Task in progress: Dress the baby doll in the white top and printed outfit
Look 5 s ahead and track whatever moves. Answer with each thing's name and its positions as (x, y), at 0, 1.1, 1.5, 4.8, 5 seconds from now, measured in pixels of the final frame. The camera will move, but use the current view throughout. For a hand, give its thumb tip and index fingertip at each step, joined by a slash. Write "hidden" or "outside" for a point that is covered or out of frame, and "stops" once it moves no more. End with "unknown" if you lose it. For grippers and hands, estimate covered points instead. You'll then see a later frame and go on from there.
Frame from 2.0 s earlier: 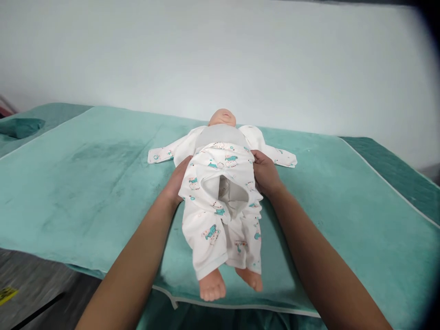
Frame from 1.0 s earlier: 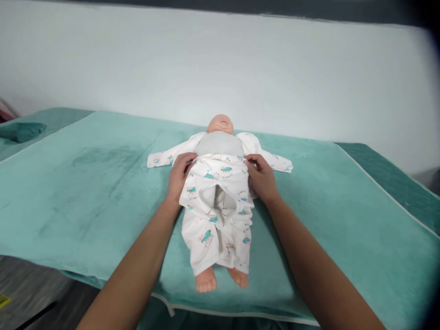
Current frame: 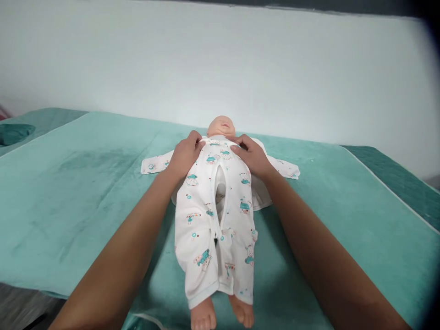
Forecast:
baby doll: (221, 126) (221, 126) (221, 126) (221, 116) (217, 116)
white long-sleeved baby top: (258, 188) (258, 188) (258, 188) (218, 145) (215, 143)
right hand: (232, 146)/(236, 149) (235, 138)/(239, 146) (237, 141)/(233, 143) (244, 169)/(246, 172) (243, 171)/(245, 172)

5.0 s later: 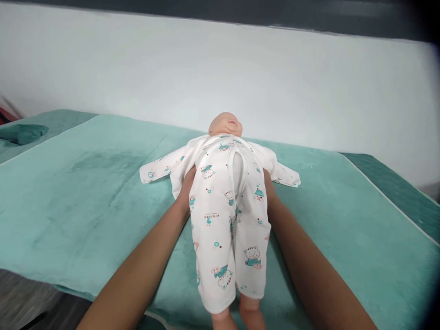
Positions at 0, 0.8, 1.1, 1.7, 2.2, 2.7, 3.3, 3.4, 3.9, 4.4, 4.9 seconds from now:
baby doll: (225, 125) (226, 125) (228, 127) (228, 128) (227, 132) stops
white printed baby pants: (230, 214) (231, 218) (231, 216) (230, 211) (231, 209) (231, 215) (233, 233) (234, 237) (241, 258) (247, 238) (248, 244)
white long-sleeved baby top: (224, 149) (225, 152) (225, 152) (227, 152) (226, 155) (226, 174) stops
left hand: (211, 173)/(211, 172) (210, 174)/(211, 171) (209, 169)/(211, 169) (200, 158)/(215, 160) (208, 165)/(215, 167) (197, 190)/(197, 180) (205, 286)/(208, 284) (205, 296)/(207, 295) outside (239, 297)/(252, 281) outside
right hand: (248, 175)/(249, 176) (246, 172)/(247, 170) (247, 171)/(247, 169) (249, 166)/(245, 164) (251, 170)/(246, 164) (262, 190)/(257, 178) (233, 289)/(226, 280) (230, 286)/(226, 291) (270, 320)/(259, 315) (271, 299)/(263, 298) (282, 325)/(278, 329)

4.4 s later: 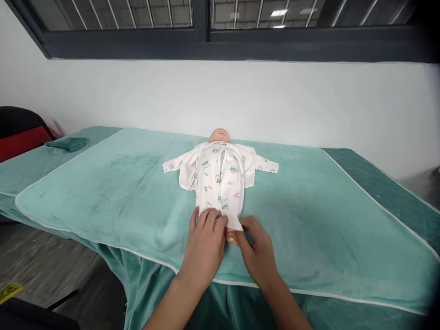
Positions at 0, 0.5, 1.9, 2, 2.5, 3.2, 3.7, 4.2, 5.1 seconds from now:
left hand: (219, 228)/(228, 220) (222, 242)/(229, 240) (203, 185)/(207, 177) (205, 187)/(209, 178) (209, 190)/(209, 184) (192, 189)/(193, 191) (187, 171)/(181, 170) (188, 177)/(189, 178) (188, 176)/(181, 181)
right hand: (238, 227)/(234, 228) (247, 245)/(244, 246) (240, 185)/(235, 184) (236, 190)/(230, 189) (236, 191)/(231, 187) (253, 185)/(247, 185) (245, 170)/(245, 171) (257, 161)/(254, 157) (217, 151)/(215, 147)

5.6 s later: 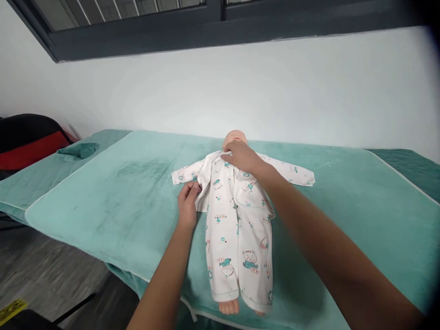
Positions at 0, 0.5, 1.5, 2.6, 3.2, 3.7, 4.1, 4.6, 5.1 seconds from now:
left hand: (198, 185)/(200, 191) (200, 185)/(201, 190) (200, 186)/(201, 192) (202, 187)/(202, 189) (208, 188)/(208, 182) (207, 187)/(204, 187) (208, 184)/(208, 183) (257, 204)/(267, 197) (209, 213)/(213, 204)
right hand: (223, 156)/(224, 153) (226, 149)/(226, 150) (258, 222)/(250, 216) (283, 202)/(281, 202) (256, 201)/(264, 181) (276, 167)/(282, 154) (287, 172)/(290, 167) (279, 171)/(285, 161) (229, 147)/(234, 145)

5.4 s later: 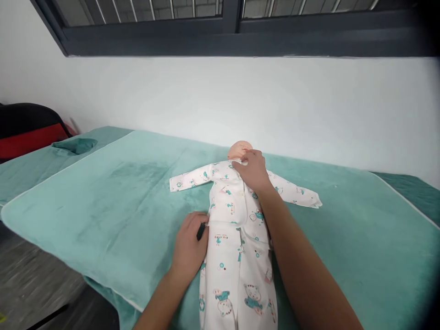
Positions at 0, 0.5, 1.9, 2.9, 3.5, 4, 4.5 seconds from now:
left hand: (208, 225)/(212, 227) (205, 237)/(207, 241) (241, 154)/(242, 159) (247, 154)/(244, 156) (242, 161)/(241, 157) (239, 171)/(239, 175) (243, 174)/(239, 178)
right hand: (235, 163)/(240, 162) (244, 160)/(245, 159) (252, 158)/(251, 163) (243, 161)/(245, 162) (241, 171)/(245, 159) (244, 180)/(249, 186) (247, 171)/(250, 179)

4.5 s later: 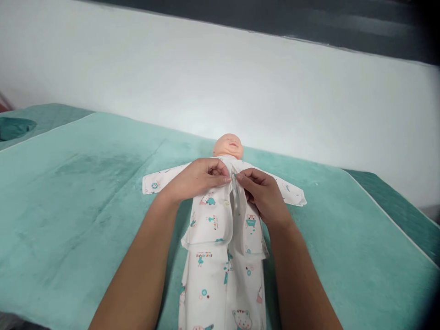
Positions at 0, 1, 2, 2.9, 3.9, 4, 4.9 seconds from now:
left hand: (232, 178)/(227, 182) (237, 176)/(234, 178) (234, 180)/(236, 174) (234, 192)/(231, 194) (227, 206)/(229, 205) (228, 206)/(229, 205) (240, 215)/(238, 212)
right hand: (237, 174)/(239, 183) (239, 183)/(239, 182) (233, 192)/(238, 178) (237, 206)/(247, 211) (234, 207)/(237, 211) (236, 206)/(237, 212) (245, 212)/(243, 216)

